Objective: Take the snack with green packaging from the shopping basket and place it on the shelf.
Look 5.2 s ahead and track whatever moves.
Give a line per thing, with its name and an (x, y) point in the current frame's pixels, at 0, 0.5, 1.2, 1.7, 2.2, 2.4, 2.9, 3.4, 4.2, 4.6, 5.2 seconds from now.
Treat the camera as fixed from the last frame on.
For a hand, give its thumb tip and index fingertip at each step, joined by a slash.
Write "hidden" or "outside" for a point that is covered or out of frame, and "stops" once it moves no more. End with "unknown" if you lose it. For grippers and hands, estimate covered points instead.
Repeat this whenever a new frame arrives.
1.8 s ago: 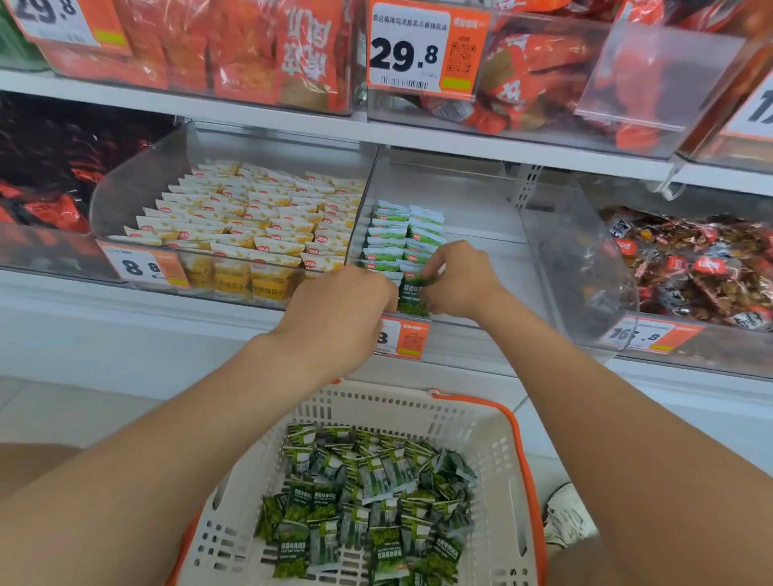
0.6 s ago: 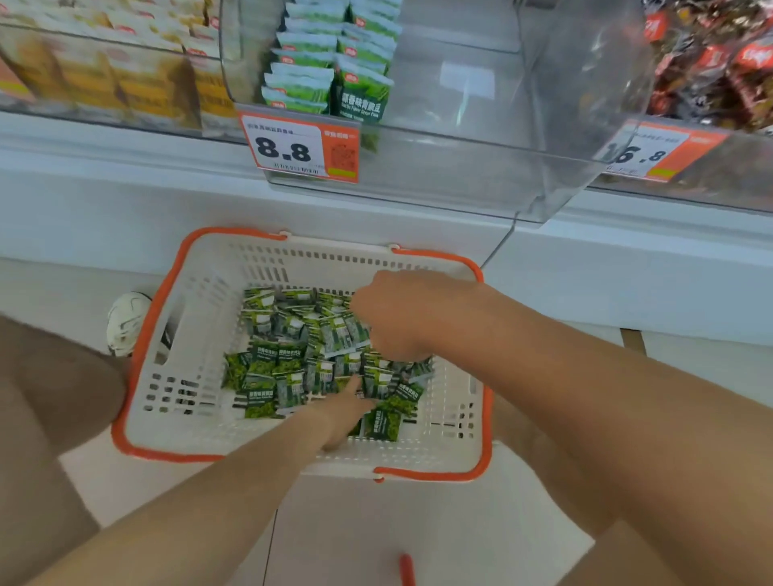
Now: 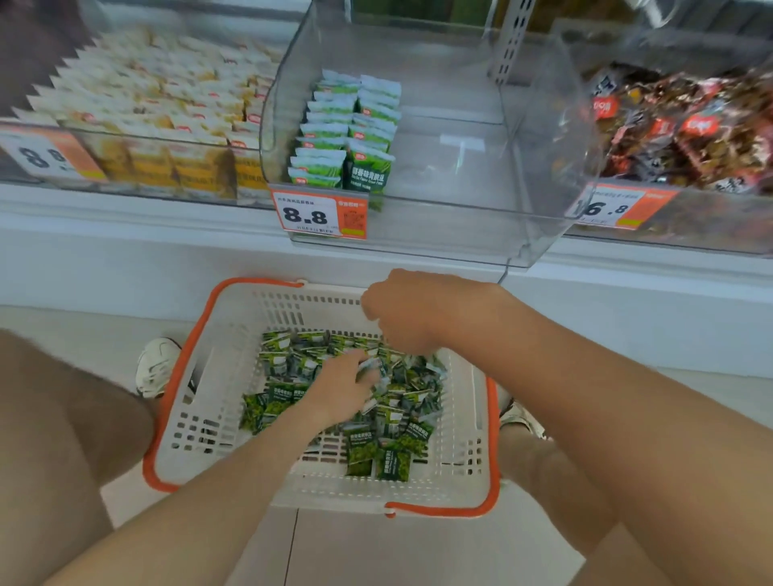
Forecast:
green snack packet: (366, 366) (366, 275) (348, 138) (341, 133) (365, 176) stops
green snack packet: hidden hidden hidden hidden hidden hidden hidden hidden (362, 406) (364, 343) (360, 217)
left hand: (377, 368)/(371, 373) (367, 236)/(380, 242) (353, 161)/(342, 121) (333, 172)/(313, 132) (290, 193)/(330, 177) (301, 194)/(330, 181) (309, 171)/(302, 162) (351, 396)/(337, 408) (362, 451)/(372, 439) (392, 356)/(393, 347) (346, 182)/(358, 222)
right hand: (394, 321)/(378, 315) (363, 221)/(363, 197) (366, 134)/(362, 145) (346, 124)/(352, 110) (379, 183)/(388, 171) (373, 177)/(381, 172) (395, 117)/(383, 121) (414, 368)/(402, 362) (395, 358)/(381, 348) (390, 325)/(398, 328) (341, 215)/(359, 205)

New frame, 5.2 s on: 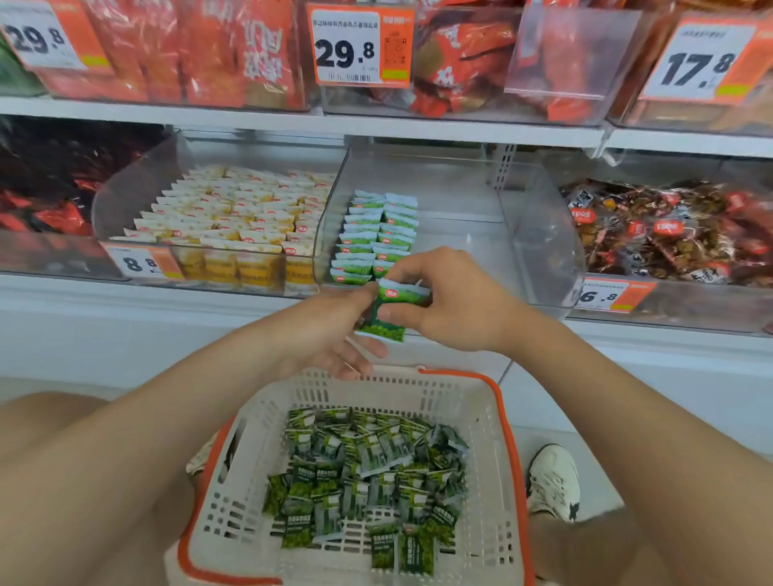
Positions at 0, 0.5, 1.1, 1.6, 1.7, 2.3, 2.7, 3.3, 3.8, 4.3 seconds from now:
green snack packet: (391, 311) (387, 278) (391, 281) stops
green snack packet: hidden hidden hidden hidden hidden hidden (422, 546) (406, 430) (399, 345) (425, 234)
left hand: (382, 286)/(389, 315) (377, 288)/(382, 274) (330, 284)/(351, 279) (356, 281)/(349, 282) (375, 324)/(356, 329) (398, 533)/(390, 544) (412, 560)/(407, 552) (414, 453)/(418, 434) (398, 374)/(386, 329) (363, 299)/(367, 260)
right hand: (379, 312)/(392, 303) (395, 268)/(389, 271) (405, 280)/(413, 279) (420, 232)/(411, 238) (419, 256)/(411, 270) (447, 471)/(445, 470) (429, 445)/(436, 445) (435, 400)/(431, 393) (400, 346)/(418, 346) (427, 242)/(426, 240)

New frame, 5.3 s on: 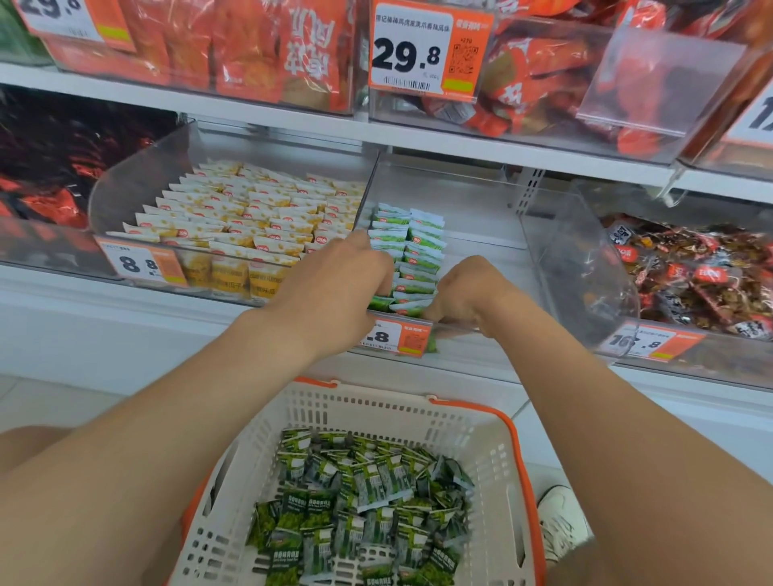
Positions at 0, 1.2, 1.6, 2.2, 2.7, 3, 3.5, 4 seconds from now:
green snack packet: hidden hidden hidden (390, 462) (454, 431) (475, 336) (499, 279) (470, 258)
left hand: (367, 308)/(385, 281) (419, 453)/(400, 452) (381, 503)/(379, 506) (369, 497)/(390, 464) (463, 431)/(459, 413) (474, 357)/(468, 311) (422, 258)/(422, 232) (443, 296)/(426, 297)
right hand: (416, 316)/(441, 301) (462, 408)/(459, 411) (488, 488)/(468, 470) (457, 450)/(455, 444) (469, 454)/(499, 425) (470, 367)/(486, 353) (493, 281)/(502, 279) (475, 254)/(484, 260)

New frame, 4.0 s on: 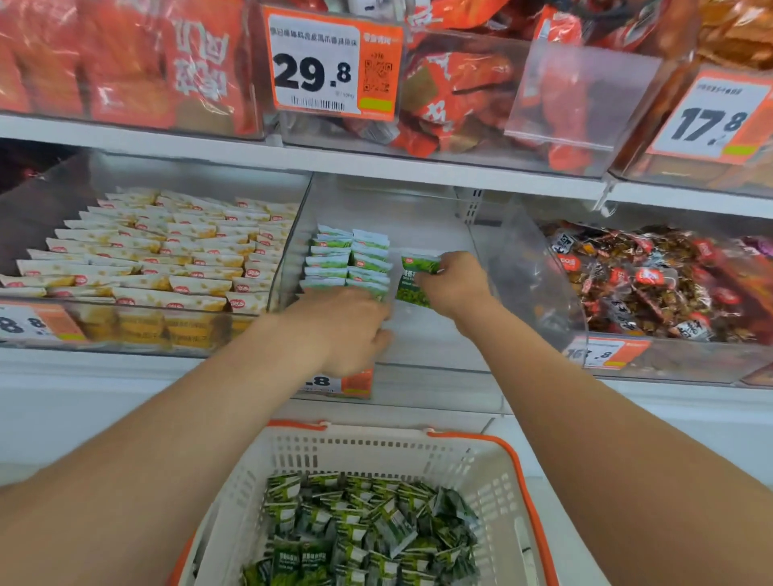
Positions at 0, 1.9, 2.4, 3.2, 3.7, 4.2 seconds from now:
green snack packet: (417, 280) (403, 257) stops
green snack packet: hidden hidden (422, 549) (416, 429) (416, 389) (441, 353)
right hand: (422, 275)/(432, 281) (466, 552)/(461, 562) (440, 566)/(429, 555) (446, 430)/(427, 429) (414, 398)/(425, 367) (433, 356)/(446, 342)

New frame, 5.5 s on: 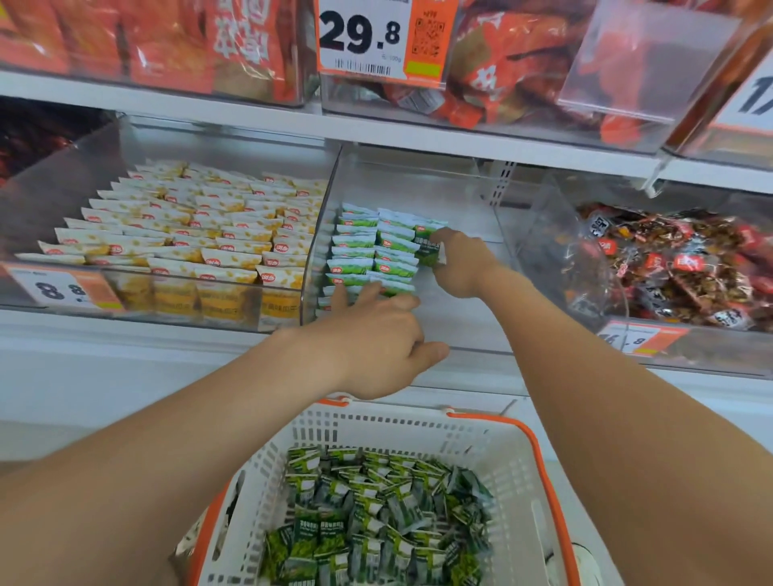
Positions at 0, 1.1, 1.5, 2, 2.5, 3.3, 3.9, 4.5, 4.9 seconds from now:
green snack packet: hidden hidden (439, 521) (437, 446) (447, 374) (444, 254) (428, 261) stops
right hand: (440, 266)/(438, 241) (433, 566)/(429, 528) (440, 521)/(429, 523) (447, 430)/(437, 451) (458, 372)/(444, 365) (441, 260)/(450, 259) (424, 254)/(445, 250) (520, 348)/(500, 345) (483, 500)/(478, 503)

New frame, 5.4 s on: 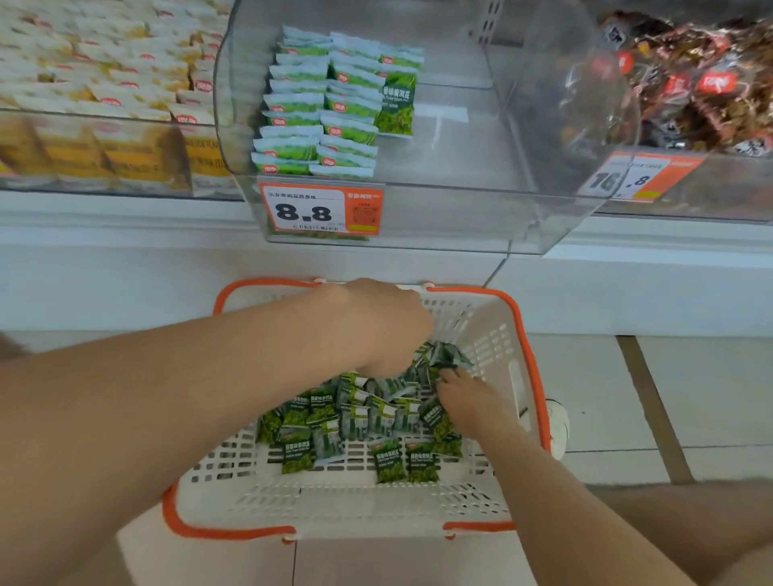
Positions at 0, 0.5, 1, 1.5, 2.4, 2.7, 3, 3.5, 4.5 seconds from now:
green snack packet: (442, 378) (427, 337) (427, 236) (421, 180) (398, 107) (396, 101) stops
left hand: (399, 336)/(388, 342) (396, 343)/(369, 343) (436, 278)/(423, 246) (394, 128)/(400, 114) (387, 163)/(358, 153) (388, 163)/(360, 157) (387, 164)/(359, 163) (426, 171)/(361, 179) (395, 342)/(374, 344)
right hand: (462, 404)/(445, 385) (417, 348)/(423, 320) (441, 232)/(446, 209) (401, 194)/(404, 155) (380, 109)/(409, 100) (374, 110)/(411, 85) (380, 109)/(411, 101) (467, 82)/(443, 69) (462, 376)/(453, 364)

